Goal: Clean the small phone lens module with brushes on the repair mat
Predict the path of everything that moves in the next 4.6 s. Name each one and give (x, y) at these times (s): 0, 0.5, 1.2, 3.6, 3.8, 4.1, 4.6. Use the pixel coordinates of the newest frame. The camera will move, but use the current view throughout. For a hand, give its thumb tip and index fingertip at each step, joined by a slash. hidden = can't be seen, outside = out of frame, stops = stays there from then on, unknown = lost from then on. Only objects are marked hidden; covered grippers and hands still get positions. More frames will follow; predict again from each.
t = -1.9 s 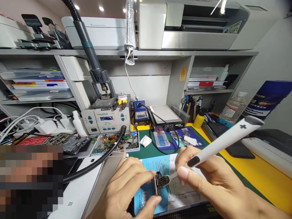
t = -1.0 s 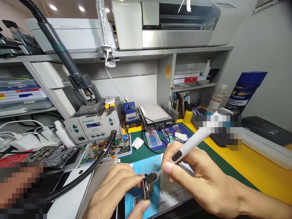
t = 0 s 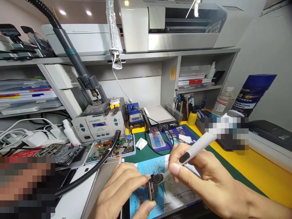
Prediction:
white toothbrush with dark bristles: (198, 147) (202, 144) (200, 146) (189, 147) (189, 146) (188, 144) (204, 142)
right hand: (171, 162)/(174, 173) (173, 164)/(177, 177) (171, 164)/(177, 180) (167, 164)/(173, 171) (167, 165)/(173, 171) (167, 159)/(171, 169) (174, 155)/(174, 164)

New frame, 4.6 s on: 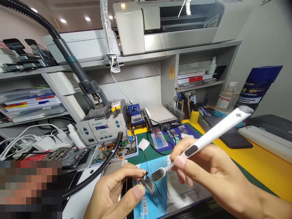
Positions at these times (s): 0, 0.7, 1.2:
white toothbrush with dark bristles: (203, 142) (204, 152) (207, 153)
right hand: (174, 156)/(174, 164) (173, 168)/(176, 182) (171, 170)/(178, 184)

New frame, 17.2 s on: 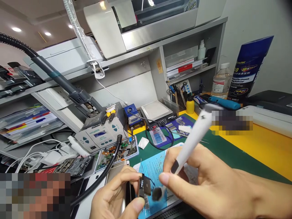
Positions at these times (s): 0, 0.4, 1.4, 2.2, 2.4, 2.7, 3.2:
white toothbrush with dark bristles: (187, 150) (186, 146) (192, 152) (203, 155) (198, 152) (197, 152) (163, 146)
small black phone lens module: hidden (141, 182) (137, 180) (128, 178) (129, 178) (129, 179) (126, 176)
right hand: (162, 172)/(175, 188) (163, 170)/(177, 184) (158, 169)/(168, 184) (159, 171)/(160, 179) (159, 171)/(163, 182) (159, 171)/(165, 183) (150, 156)/(157, 171)

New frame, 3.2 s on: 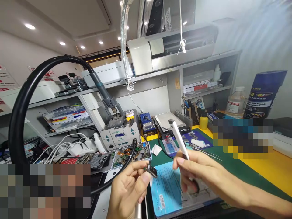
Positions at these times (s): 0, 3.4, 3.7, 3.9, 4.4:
white toothbrush with dark bristles: (184, 151) hidden (178, 152) (183, 157) (205, 142)
small black phone lens module: (152, 171) hidden (165, 171) (164, 170) (159, 172)

